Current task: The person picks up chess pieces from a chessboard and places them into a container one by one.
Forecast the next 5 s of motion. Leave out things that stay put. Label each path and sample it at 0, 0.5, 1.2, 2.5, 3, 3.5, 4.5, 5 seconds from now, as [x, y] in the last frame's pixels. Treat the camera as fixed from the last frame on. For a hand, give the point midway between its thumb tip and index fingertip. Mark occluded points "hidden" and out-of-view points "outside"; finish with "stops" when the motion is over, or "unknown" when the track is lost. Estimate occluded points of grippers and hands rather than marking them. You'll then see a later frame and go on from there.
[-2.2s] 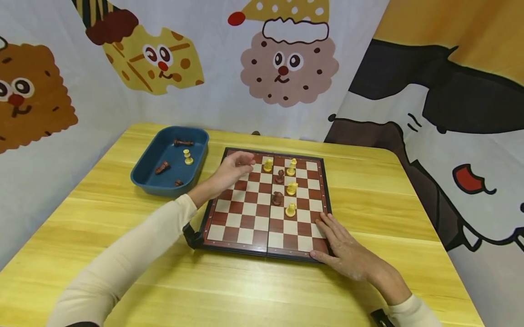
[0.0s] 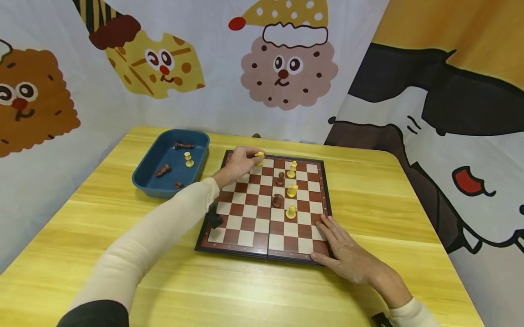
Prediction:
cream chess knight: [260, 159] [239, 151] [200, 141] hidden [197, 160] stops
left hand: [264, 155] [243, 147] [203, 137] [227, 144] [247, 158] [259, 174] [283, 197] [283, 199]

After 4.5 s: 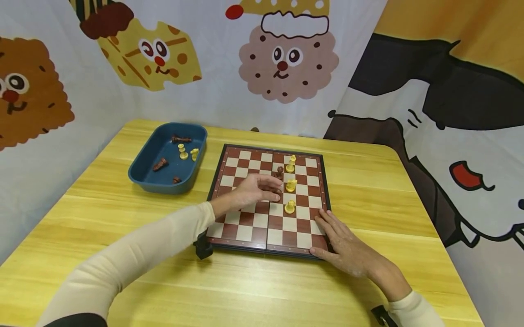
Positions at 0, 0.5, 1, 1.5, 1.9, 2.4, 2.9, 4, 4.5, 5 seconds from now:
dark brown chess knight: [278, 195] [278, 195] [277, 196] [277, 195] [277, 188] [271, 187] [257, 183] [235, 172] [212, 163] [189, 156]
left hand: [282, 192] [282, 195] [282, 196] [283, 195] [282, 188] [277, 186] [262, 181] [240, 165] [215, 153] [192, 147]

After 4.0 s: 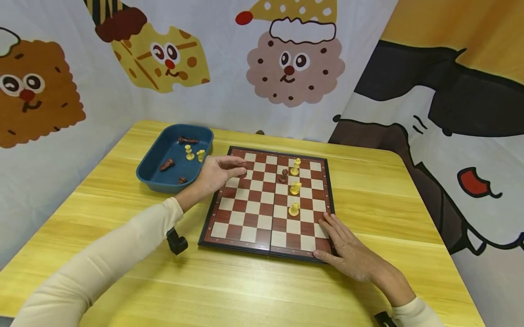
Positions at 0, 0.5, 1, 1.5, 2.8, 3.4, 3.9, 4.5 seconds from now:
dark brown chess knight: [242, 172] [221, 163] [198, 155] [181, 162] stops
left hand: [246, 166] [222, 154] [199, 148] [191, 144] [233, 149] [269, 162] [285, 167] [290, 174]

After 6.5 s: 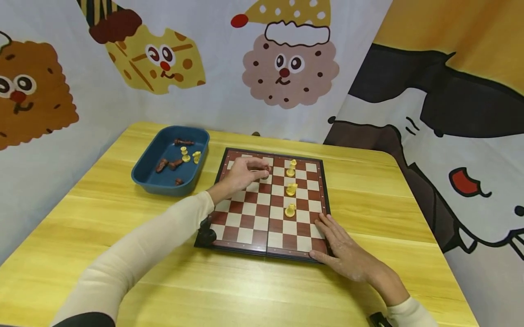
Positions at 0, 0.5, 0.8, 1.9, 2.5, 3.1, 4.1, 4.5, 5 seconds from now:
slim dark brown chess piece: [267, 171] [260, 170] [255, 171] [224, 160] [197, 147] [191, 162] stops
left hand: [271, 169] [263, 168] [258, 169] [225, 157] [198, 142] [185, 138] [210, 144] [220, 150] [233, 159]

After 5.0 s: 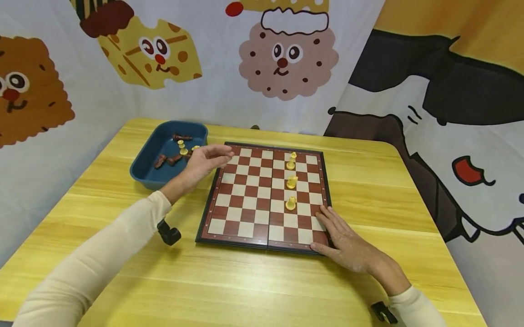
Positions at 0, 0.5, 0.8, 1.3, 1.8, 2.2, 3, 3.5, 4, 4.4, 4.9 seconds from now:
cream chess piece: [291, 203] [291, 203] [291, 203] [291, 203] [292, 203] [292, 203] [292, 203] [292, 203] [287, 190] [274, 183] [254, 179]
left hand: [231, 154] [260, 174] [273, 175] [291, 193] [299, 201] [300, 203] [300, 202] [298, 202] [293, 189] [279, 181] [259, 176]

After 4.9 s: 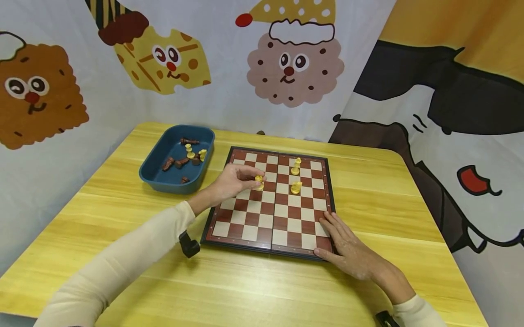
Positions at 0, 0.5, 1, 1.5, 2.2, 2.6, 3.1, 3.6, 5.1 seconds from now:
cream chess piece: [260, 183] [243, 178] [222, 169] [209, 166] [194, 161] stops
left hand: [264, 180] [247, 175] [225, 166] [212, 162] [195, 156] [191, 153] [194, 151] [229, 154] [302, 187]

